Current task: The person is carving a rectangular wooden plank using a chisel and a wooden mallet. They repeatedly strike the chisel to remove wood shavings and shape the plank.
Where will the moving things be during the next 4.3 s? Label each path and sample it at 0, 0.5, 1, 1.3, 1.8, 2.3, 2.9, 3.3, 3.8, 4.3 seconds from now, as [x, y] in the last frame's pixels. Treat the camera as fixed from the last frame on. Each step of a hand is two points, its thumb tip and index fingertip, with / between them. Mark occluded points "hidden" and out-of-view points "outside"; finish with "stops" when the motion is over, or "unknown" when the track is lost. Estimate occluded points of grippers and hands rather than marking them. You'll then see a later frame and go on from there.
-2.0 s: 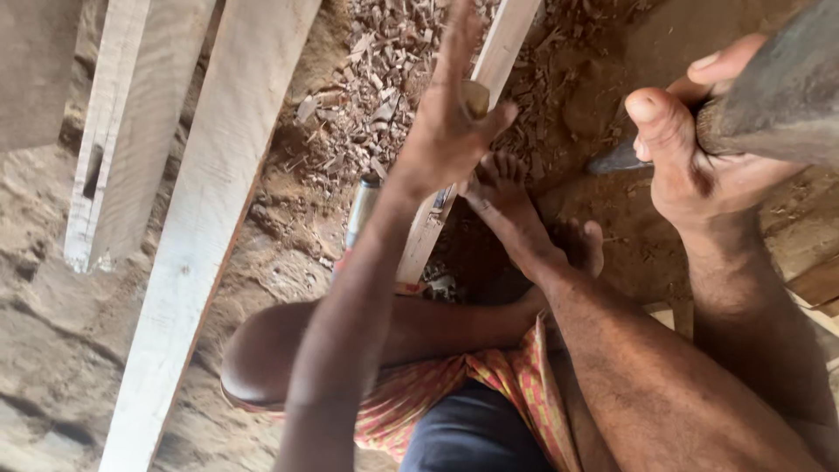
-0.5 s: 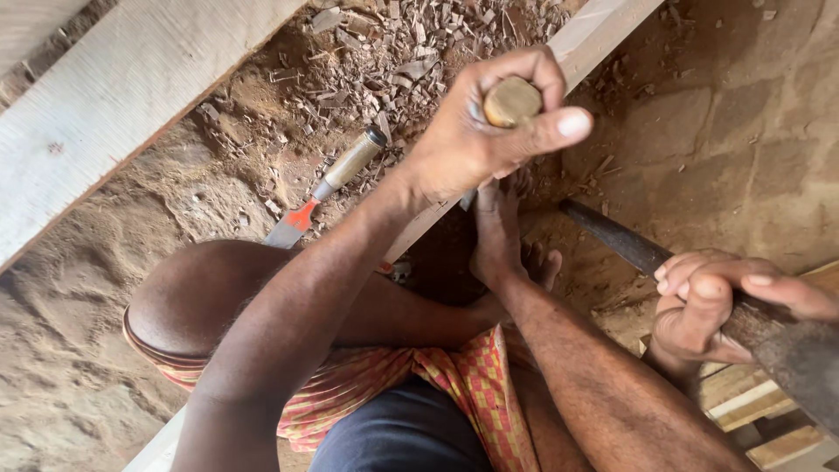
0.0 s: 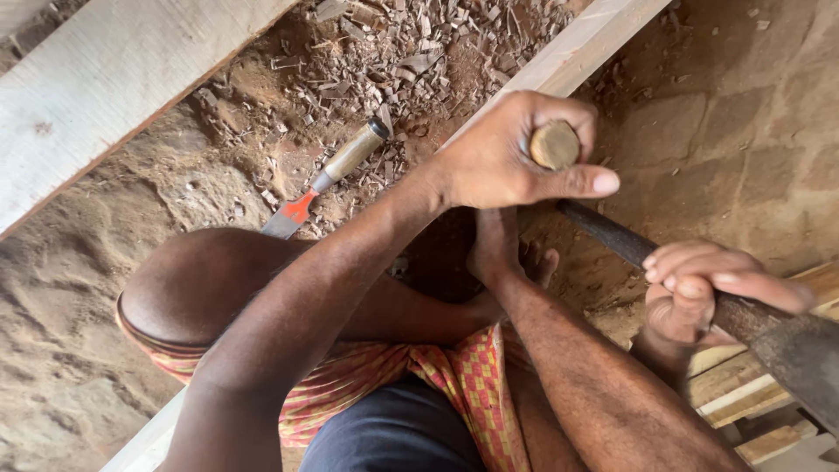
chisel with round wooden handle: [552, 146] [508, 193] [518, 168] [462, 244] [530, 117] [503, 169] [525, 106] [521, 105] [545, 94] [520, 151]
iron-headed adze used as mallet: [734, 312] [620, 227] [594, 167] [692, 294] [715, 244] [717, 263] [708, 276] [686, 280] [690, 262] [703, 291]
left hand: [609, 191]/[566, 178] [533, 218]/[549, 185] [552, 198]/[543, 180] [506, 245]/[485, 241] [542, 103]/[549, 96] [533, 156]/[539, 143] [538, 89]/[547, 73] [535, 88]/outside [574, 101]/[575, 14] [583, 175]/[541, 163]
right hand: [688, 283]/[728, 277] [554, 247]/[576, 223] [542, 213]/[563, 208] [577, 233]/[588, 228] [641, 188]/[671, 197] [664, 190]/[690, 199] [650, 202]/[685, 218] [632, 216]/[678, 225] [637, 206]/[675, 216] [653, 237]/[694, 246]

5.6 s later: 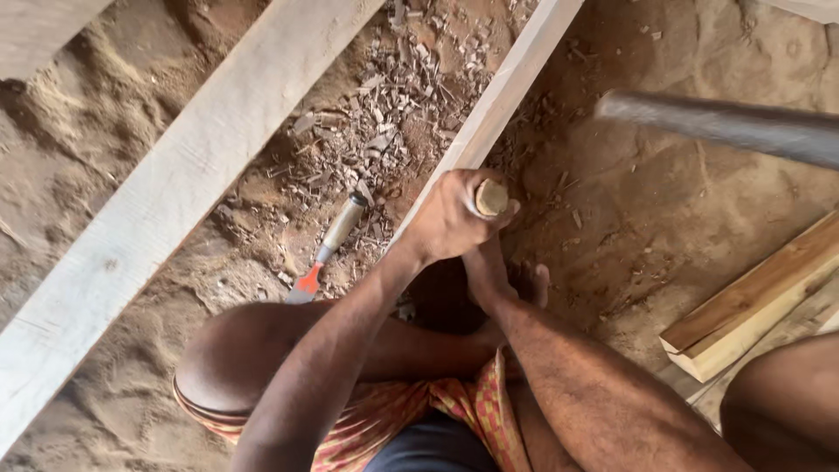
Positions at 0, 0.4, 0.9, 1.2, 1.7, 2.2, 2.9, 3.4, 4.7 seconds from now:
chisel with round wooden handle: [489, 198] [463, 226] [473, 186] [443, 248] [484, 158] [465, 205] [429, 176] [511, 229] [472, 217]
iron-headed adze used as mallet: [747, 127] [587, 235] [669, 227] [651, 238] [629, 280] [628, 288] [650, 284] [664, 290] [561, 212]
left hand: [513, 210]/[509, 193] [493, 242]/[493, 202] [502, 151]/[480, 180] [508, 159]/[492, 168] [498, 150]/[503, 122] [497, 167]/[497, 104] [478, 162]/[468, 160] [557, 245]/[534, 229] [494, 241]/[505, 208]
right hand: [514, 249]/[489, 219] [533, 240]/[560, 218] [609, 187]/[636, 191] [594, 201]/[623, 199] [575, 247]/[565, 251] [577, 249]/[571, 243] [590, 248]/[621, 246] [603, 242]/[635, 241] [520, 262]/[541, 220]

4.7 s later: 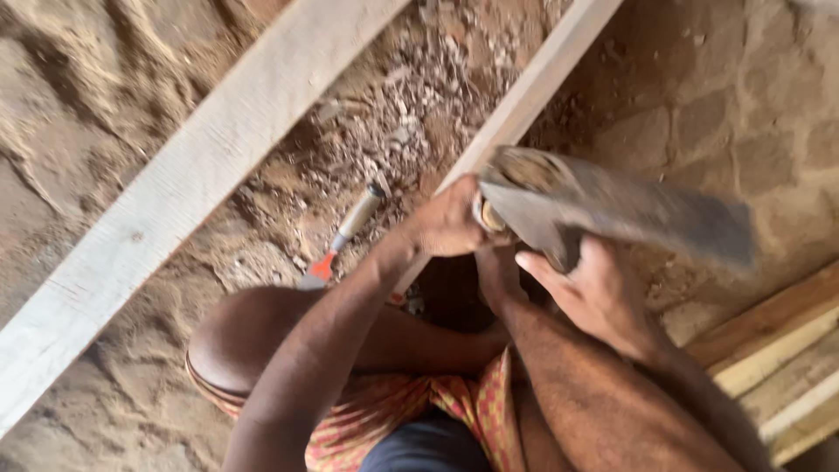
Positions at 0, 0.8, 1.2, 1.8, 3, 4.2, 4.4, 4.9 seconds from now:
chisel with round wooden handle: [490, 215] [513, 180] [442, 250] [488, 168] [478, 169] [522, 196] [535, 191] [526, 202]
iron-headed adze used as mallet: [583, 216] [670, 222] [697, 221] [682, 238] [706, 275] [751, 240] [789, 165] [813, 231]
left hand: [511, 241]/[526, 208] [532, 193]/[508, 188] [486, 232]/[472, 260] [510, 166]/[505, 164] [539, 177]/[515, 174] [532, 216]/[536, 201] [545, 217]/[555, 200] [541, 234]/[546, 204]
right hand: [537, 265]/[562, 223] [574, 212]/[589, 193] [609, 188]/[638, 192] [594, 183]/[614, 191] [664, 231]/[691, 240] [490, 246]/[508, 211] [467, 244]/[478, 221] [472, 245]/[483, 223]

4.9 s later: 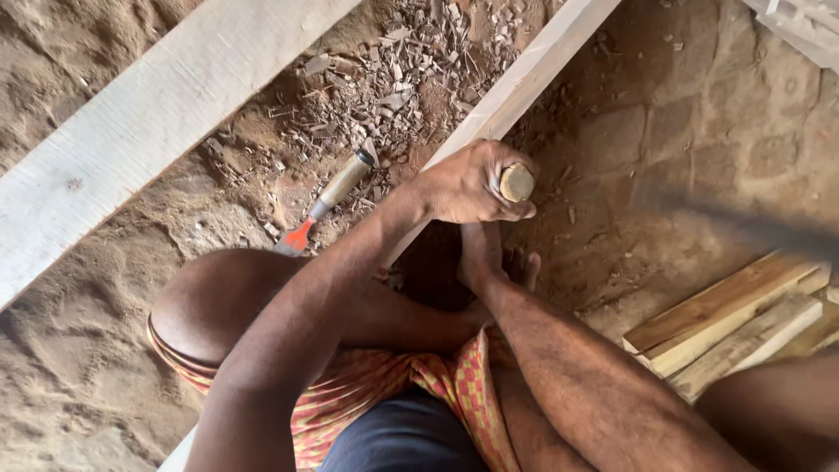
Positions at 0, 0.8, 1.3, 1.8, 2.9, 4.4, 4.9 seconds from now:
chisel with round wooden handle: [514, 184] [419, 266] [514, 154] [499, 122] [514, 126] [531, 116] [539, 169]
iron-headed adze used as mallet: [760, 229] [670, 242] [680, 230] [656, 248] [699, 268] [700, 246] [651, 182]
left hand: [526, 216]/[532, 188] [464, 269]/[431, 294] [571, 157]/[556, 144] [502, 110]/[499, 101] [574, 152]/[545, 147] [582, 151]/[553, 151] [554, 205]/[561, 171]
right hand: [451, 225]/[464, 203] [613, 198]/[646, 202] [637, 190]/[666, 196] [614, 192]/[643, 200] [662, 232]/[694, 237] [466, 207]/[475, 176] [476, 217]/[480, 197]

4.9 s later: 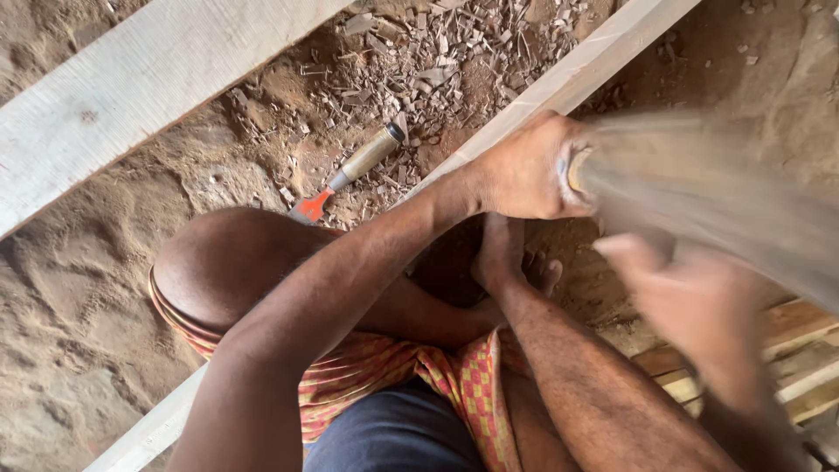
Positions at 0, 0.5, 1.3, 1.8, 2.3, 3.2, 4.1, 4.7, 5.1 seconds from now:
chisel with round wooden handle: [581, 172] [568, 168] [524, 175] [535, 174] [478, 220] [567, 102] [488, 131] [591, 118] [599, 123]
iron-headed adze used as mallet: [695, 203] [738, 275] [605, 201] [617, 192] [719, 254] [723, 249] [692, 273] [728, 316] [728, 320]
left hand: [590, 213]/[605, 178] [564, 145]/[604, 167] [535, 172]/[565, 156] [564, 171]/[580, 162] [531, 221]/[512, 234] [581, 107]/[581, 93] [542, 135]/[521, 133] [648, 160]/[605, 143] [645, 165]/[605, 144]
right hand: [499, 213]/[506, 193] [492, 207]/[515, 178] [559, 233]/[586, 205] [554, 221]/[571, 224] [642, 194]/[675, 207] [660, 198]/[700, 207] [616, 205]/[657, 208] [690, 275]/[703, 265] [695, 278]/[707, 269]

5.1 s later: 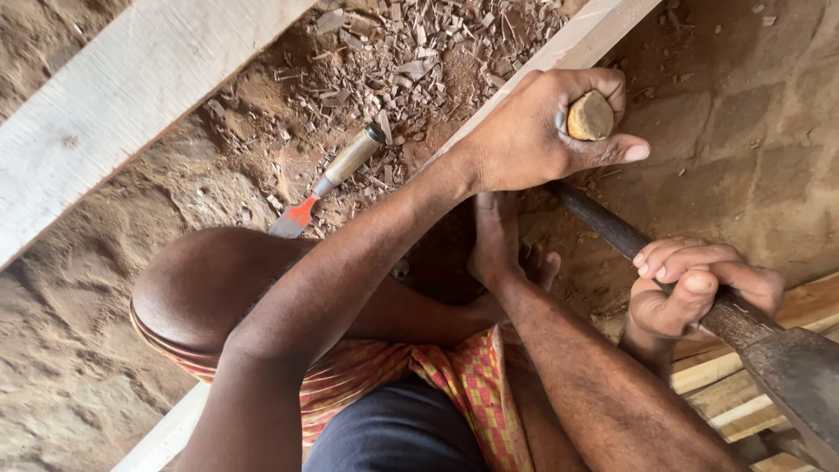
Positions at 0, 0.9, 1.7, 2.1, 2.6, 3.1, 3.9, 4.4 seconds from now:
chisel with round wooden handle: [589, 117] [597, 143] [537, 166] [572, 163] [564, 157] [544, 165] [434, 235] [478, 220]
iron-headed adze used as mallet: [737, 321] [742, 304] [671, 178] outside outside [667, 207] [732, 241] [754, 250]
left hand: [640, 161]/[597, 139] [636, 170]/[606, 145] [555, 201]/[569, 168] [569, 208]/[588, 163] [551, 196]/[575, 171] [540, 204]/[561, 172] [479, 246]/[469, 241] [555, 204]/[536, 193]
right hand: [700, 277]/[716, 265] [481, 199]/[504, 176] [568, 213]/[589, 216] [476, 203]/[489, 204] [472, 206]/[487, 204] [569, 217]/[596, 209] [630, 192]/[664, 189] [652, 202]/[685, 205]

